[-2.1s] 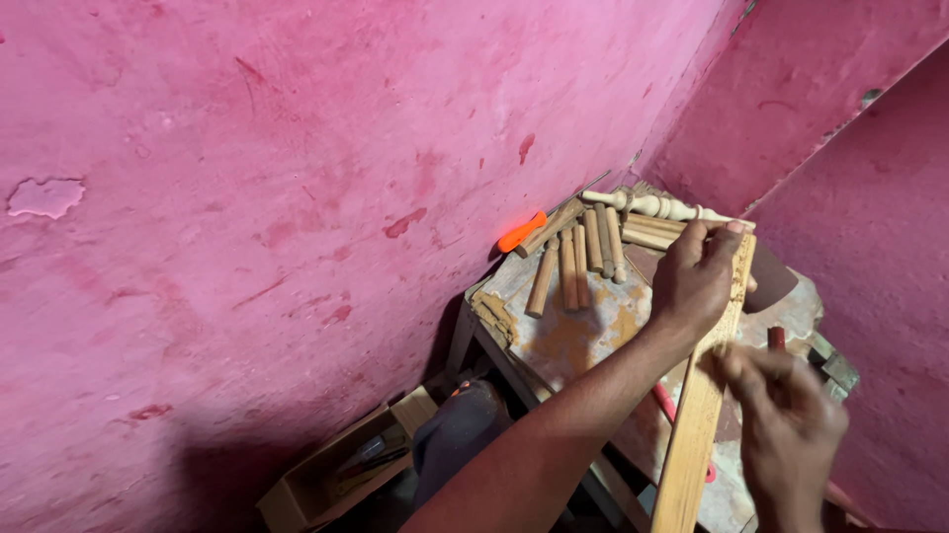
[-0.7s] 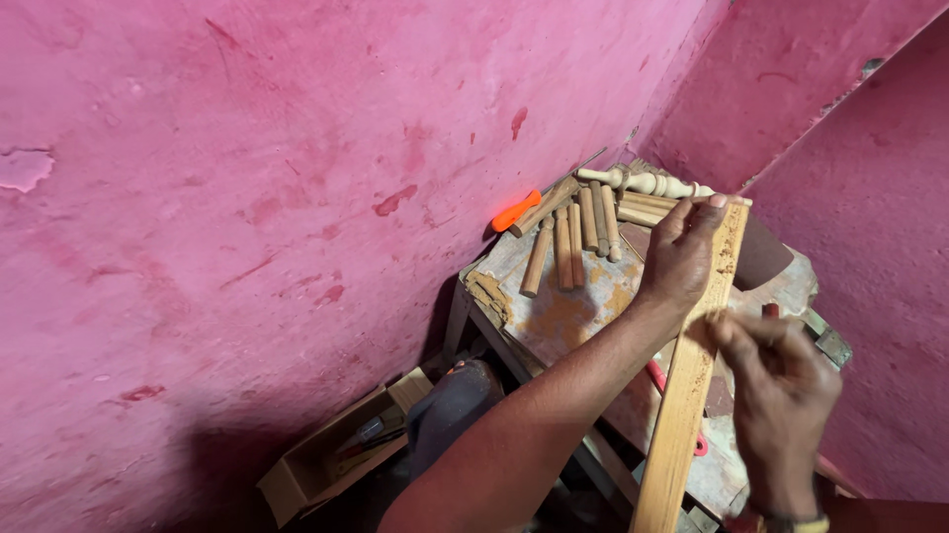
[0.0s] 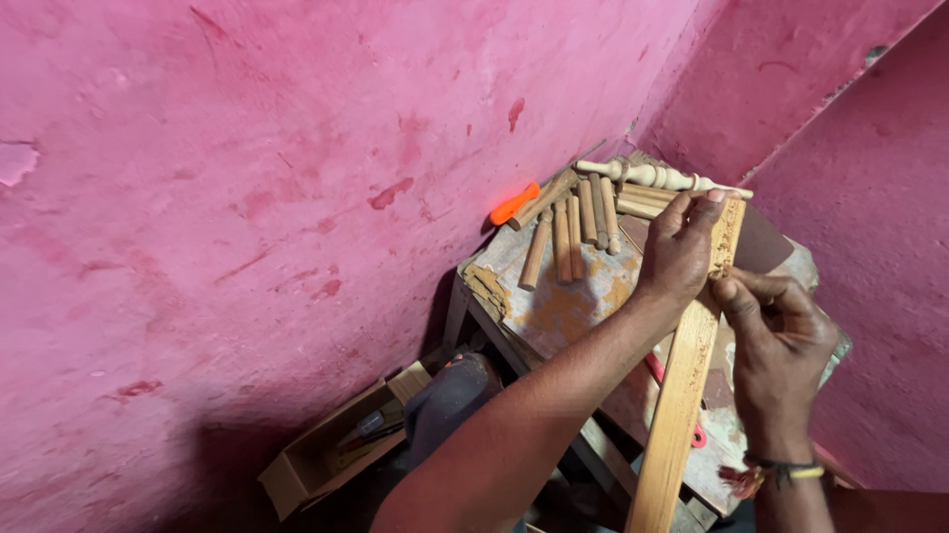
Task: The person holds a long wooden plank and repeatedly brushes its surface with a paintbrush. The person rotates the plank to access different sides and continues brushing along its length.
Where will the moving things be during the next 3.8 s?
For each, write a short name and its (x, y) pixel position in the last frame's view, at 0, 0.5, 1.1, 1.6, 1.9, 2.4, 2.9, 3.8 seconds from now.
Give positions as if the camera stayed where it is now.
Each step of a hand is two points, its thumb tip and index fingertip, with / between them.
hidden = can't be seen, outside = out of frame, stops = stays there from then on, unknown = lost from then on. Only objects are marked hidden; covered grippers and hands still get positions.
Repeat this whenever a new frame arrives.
long wooden plank: (687, 370) (684, 378) (680, 382) (678, 384) (678, 381) (677, 385) (675, 381) (675, 390)
small brown polishing wad: (718, 274) (677, 421) (658, 488) (684, 387) (647, 506) (676, 425) (689, 372) (679, 412)
left hand: (718, 192)/(734, 203) (711, 196)/(732, 201) (706, 197)/(727, 204) (701, 201)/(726, 204) (698, 202)/(723, 206) (700, 201)/(726, 207) (701, 196)/(725, 195) (714, 195)/(723, 203)
right hand: (730, 283)/(728, 281) (693, 429)/(691, 435) (664, 495)/(671, 485) (696, 401)/(695, 400) (668, 514)/(667, 506) (684, 439)/(683, 440) (696, 380)/(696, 383) (686, 428)/(692, 416)

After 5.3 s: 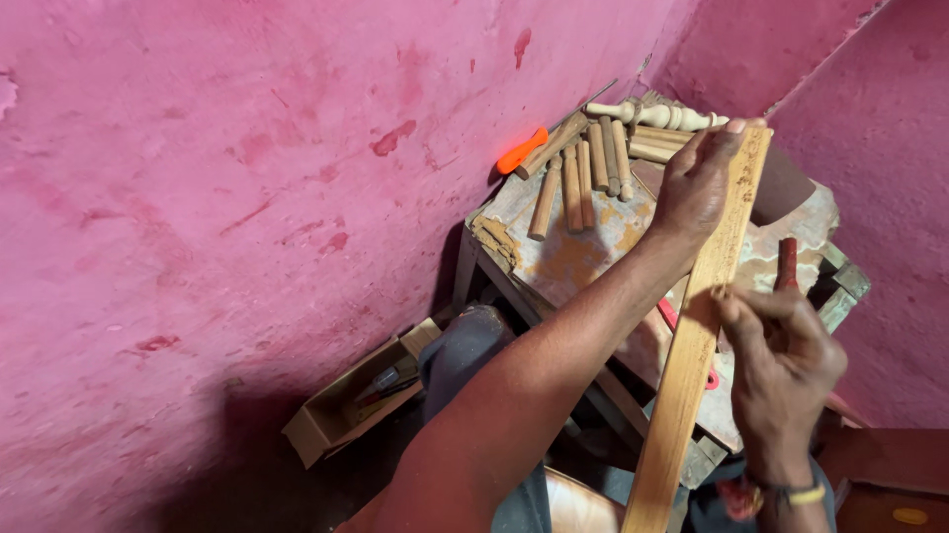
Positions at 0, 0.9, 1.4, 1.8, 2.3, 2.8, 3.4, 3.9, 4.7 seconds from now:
long wooden plank: (694, 332) (700, 320) (715, 324) (712, 320) (712, 327) (717, 332) (721, 324) (711, 328) (726, 323)
small brown polishing wad: (721, 293) (710, 331) (751, 213) (695, 398) (740, 269) (744, 272) (724, 336) (712, 354) (720, 373)
left hand: (735, 125)/(759, 128) (734, 114)/(767, 111) (753, 117)/(781, 114) (750, 117)/(779, 122) (754, 123)/(781, 127) (760, 122)/(787, 126) (754, 119)/(784, 126) (740, 121)/(771, 126) (766, 118)/(792, 125)
right hand: (732, 305)/(729, 305) (728, 341)/(724, 341) (766, 221)/(766, 220) (703, 407)/(715, 393) (754, 276)/(755, 277) (764, 273)/(765, 282) (735, 343)/(745, 339) (725, 356)/(731, 360) (729, 372)/(738, 369)

